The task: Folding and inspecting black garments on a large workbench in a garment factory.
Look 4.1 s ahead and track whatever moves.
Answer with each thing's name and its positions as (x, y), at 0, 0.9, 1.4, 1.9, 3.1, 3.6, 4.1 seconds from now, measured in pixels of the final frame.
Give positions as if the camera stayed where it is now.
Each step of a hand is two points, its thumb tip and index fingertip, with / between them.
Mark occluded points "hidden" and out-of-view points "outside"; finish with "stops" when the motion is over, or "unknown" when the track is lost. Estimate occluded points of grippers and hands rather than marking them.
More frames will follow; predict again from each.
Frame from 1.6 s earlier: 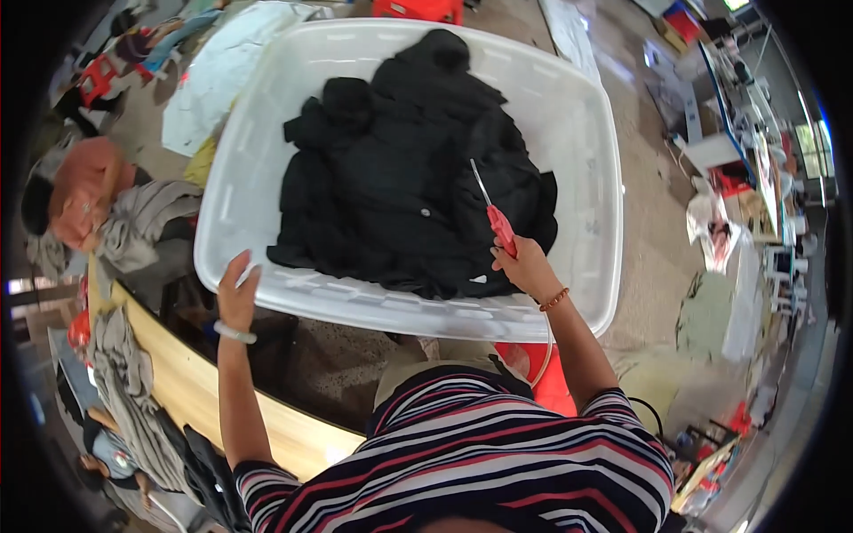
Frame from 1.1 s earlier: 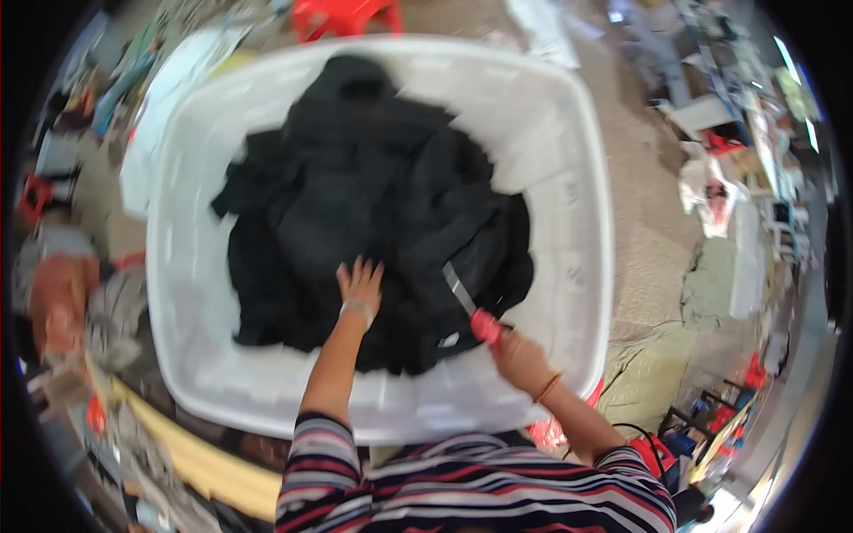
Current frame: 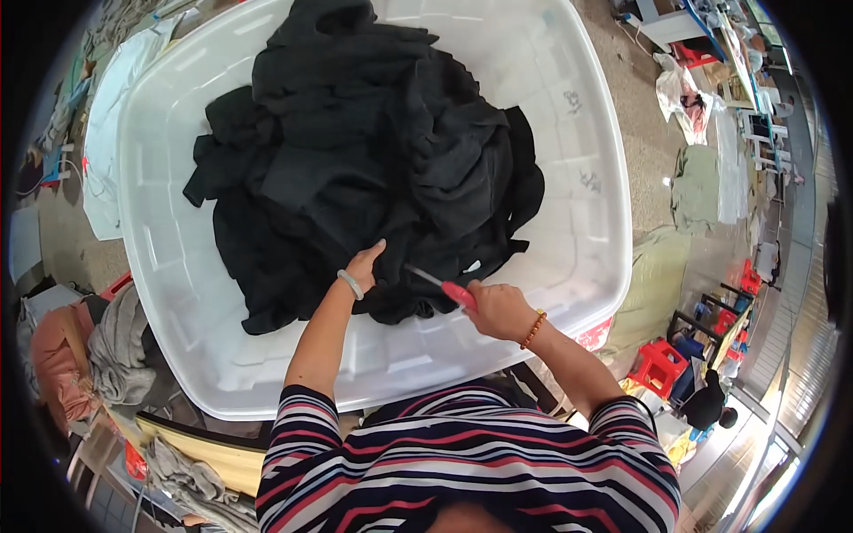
red-handled corded tool: (454, 292) (459, 298) (478, 294) (488, 223) (547, 369) (560, 248) (319, 348)
black knit cardigan: (340, 187) (342, 206) (357, 201) (322, 231) (401, 316) (396, 505) outside
left hand: (382, 242)/(392, 251) (365, 267)/(354, 247) (381, 237)/(395, 237) (248, 450)/(232, 425) (394, 271)/(370, 235) outside outside
right hand: (466, 310)/(477, 297) (477, 314)/(483, 307) (495, 313)/(501, 304) (490, 245)/(510, 246) (553, 428)/(527, 385) (557, 282)/(529, 272) (348, 360)/(338, 348)

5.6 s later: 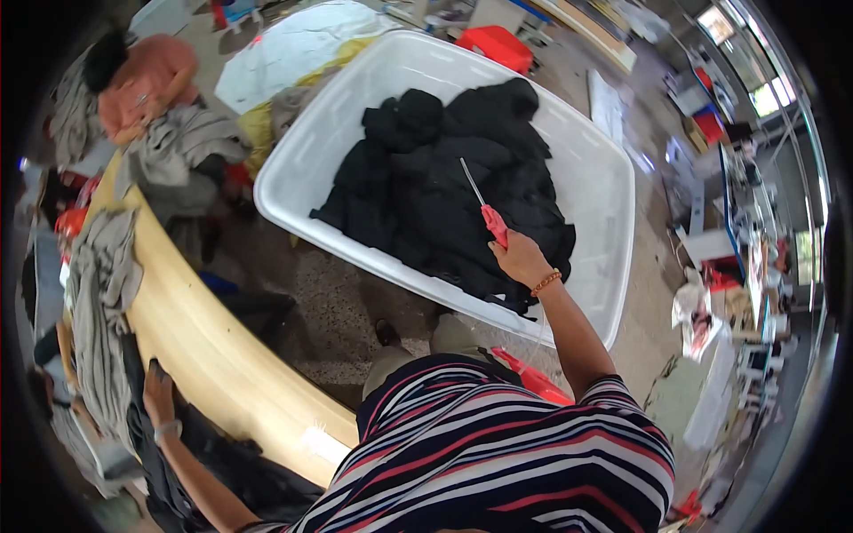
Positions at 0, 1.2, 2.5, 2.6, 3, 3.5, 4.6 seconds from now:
red-handled corded tool: (492, 220) (501, 202) (528, 241) (525, 242) (516, 230) (521, 251) (459, 358)
black knit cardigan: (480, 140) (474, 141) (487, 131) (484, 131) (484, 137) (491, 154) (392, 348)
left hand: (166, 377)/(153, 365) (441, 177)/(432, 176) (440, 177)/(440, 155) (437, 175)/(444, 154) (453, 178)/(451, 185) (465, 227)/(466, 217) (368, 328)/(376, 285)
right hand: (492, 243)/(504, 243) (504, 212)/(513, 206) (530, 250)/(538, 245) (528, 251)/(534, 245) (518, 241)/(525, 236) (527, 264)/(535, 259) (475, 399)/(455, 381)

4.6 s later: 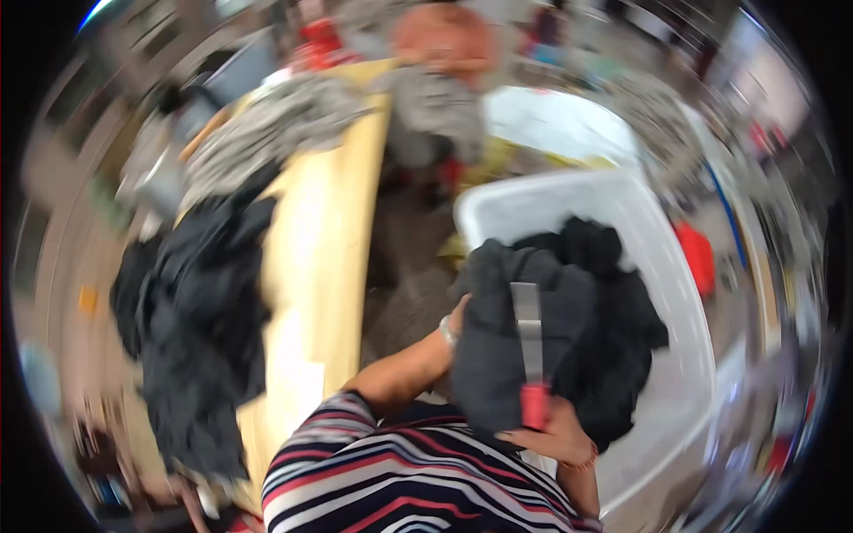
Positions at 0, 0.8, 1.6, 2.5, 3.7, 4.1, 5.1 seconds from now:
red-handled corded tool: (533, 393) (560, 317) (615, 452) (596, 429) (607, 413) (608, 409) (594, 401)
black knit cardigan: (513, 333) (202, 276) hidden hidden hidden hidden hidden
black knit cardigan: (620, 385) (620, 385) (620, 385) (589, 356) (571, 366) (579, 363) (599, 321)
left hand: (508, 309)/(533, 295) (149, 319)/(139, 324) (585, 382)/(602, 370) (573, 344)/(586, 317) (521, 406)/(532, 388) (543, 379)/(556, 371) (560, 343)/(568, 322)
right hand: (509, 434)/(510, 408) (539, 336)/(539, 331) (606, 455)/(594, 467) (588, 436)/(584, 448) (598, 415)/(591, 432) (600, 416)/(598, 421) (591, 408)/(598, 409)

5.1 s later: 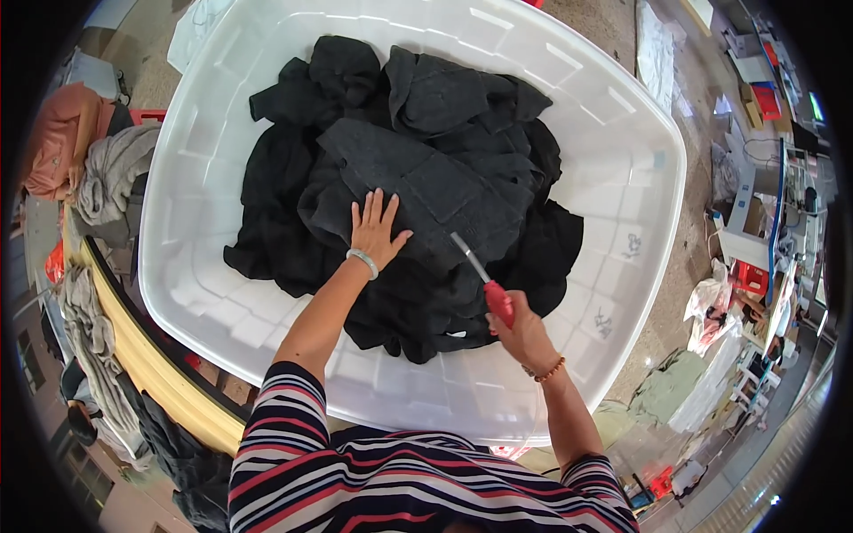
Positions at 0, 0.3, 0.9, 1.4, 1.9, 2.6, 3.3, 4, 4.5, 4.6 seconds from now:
red-handled corded tool: (496, 297) (432, 249) (499, 327) (502, 291) (525, 297) (495, 328) hidden hidden hidden hidden
black knit cardigan: (420, 193) (420, 193) (420, 193) (411, 208) (350, 357) hidden outside (152, 528) outside (223, 521)
left hand: (407, 229)/(395, 195) (408, 235)/(400, 204) (439, 280)/(446, 247) (335, 193)/(305, 198) (292, 364)/(274, 312) (241, 524)/(213, 470) outside (216, 503)/(207, 495) outside outside
right hand: (496, 314)/(509, 302) (439, 270)/(451, 255) (504, 344)/(516, 332) (500, 305)/(515, 303) (523, 309)/(531, 300) (503, 340)/(505, 329) (206, 496)/(187, 441) unknown

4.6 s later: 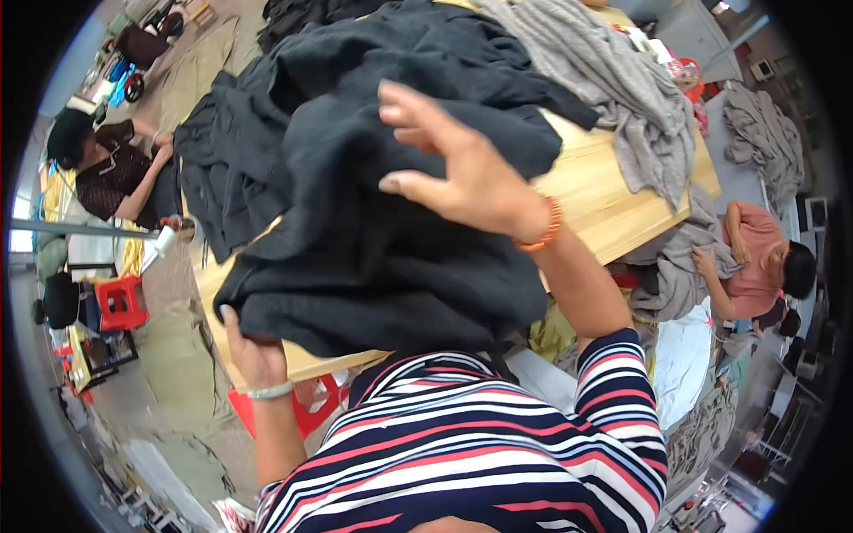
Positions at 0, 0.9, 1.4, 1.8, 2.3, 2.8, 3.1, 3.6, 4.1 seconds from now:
black knit cardigan: (393, 247) (404, 260) (381, 265) (387, 263) (391, 262) (398, 257) (407, 262) (409, 270) (404, 269)
left hand: (233, 308)/(245, 283) (327, 313)/(320, 311) (315, 302)/(310, 302) (294, 311)/(292, 312) (306, 228)/(305, 209) (273, 261)/(274, 261) (307, 246)/(297, 233) (316, 285)/(315, 288) (319, 270)/(324, 276)
right hand: (409, 174)/(404, 97) (458, 288)/(456, 274) (468, 264)/(477, 238) (478, 291)/(472, 274) (467, 244)/(482, 234) (509, 250)/(508, 255) (506, 220)/(513, 217) (505, 280)/(509, 253) (524, 268)/(524, 266)

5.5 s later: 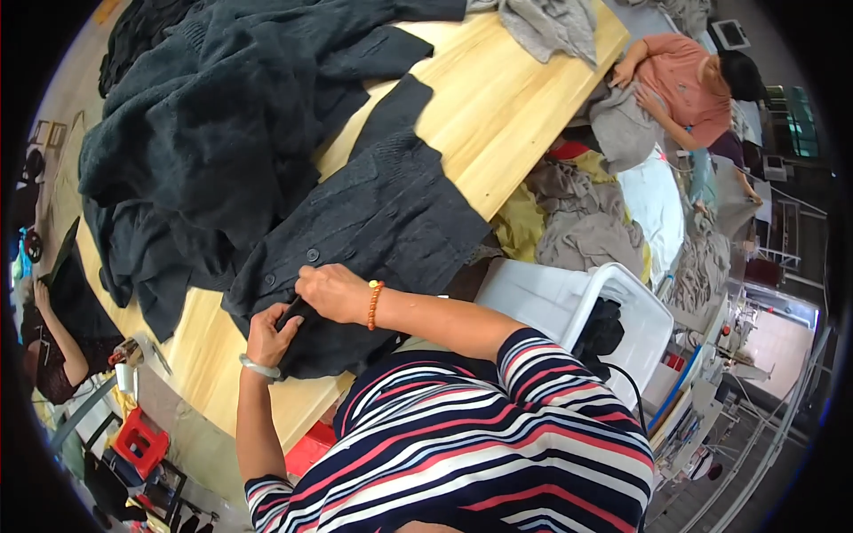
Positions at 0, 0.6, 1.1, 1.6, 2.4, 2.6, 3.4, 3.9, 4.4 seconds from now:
black knit cardigan: (367, 247) (360, 238) (372, 235) (369, 229) (362, 252) (346, 260) (364, 237) (379, 232) (376, 231)
left hand: (298, 319)/(292, 315) (279, 276)/(271, 269) (292, 287)/(289, 284) (301, 303)/(298, 287) (292, 295)/(293, 291) (281, 295)/(274, 295) (331, 263)/(329, 258) (334, 267)/(334, 258) (324, 269)/(328, 262)
right hand: (313, 292)/(312, 291) (309, 297)/(309, 293) (302, 296)/(302, 291) (308, 292)/(309, 285) (312, 296)/(312, 292) (340, 285)/(344, 278) (339, 278)/(340, 274) (343, 270)/(345, 259) (347, 272)/(340, 264)

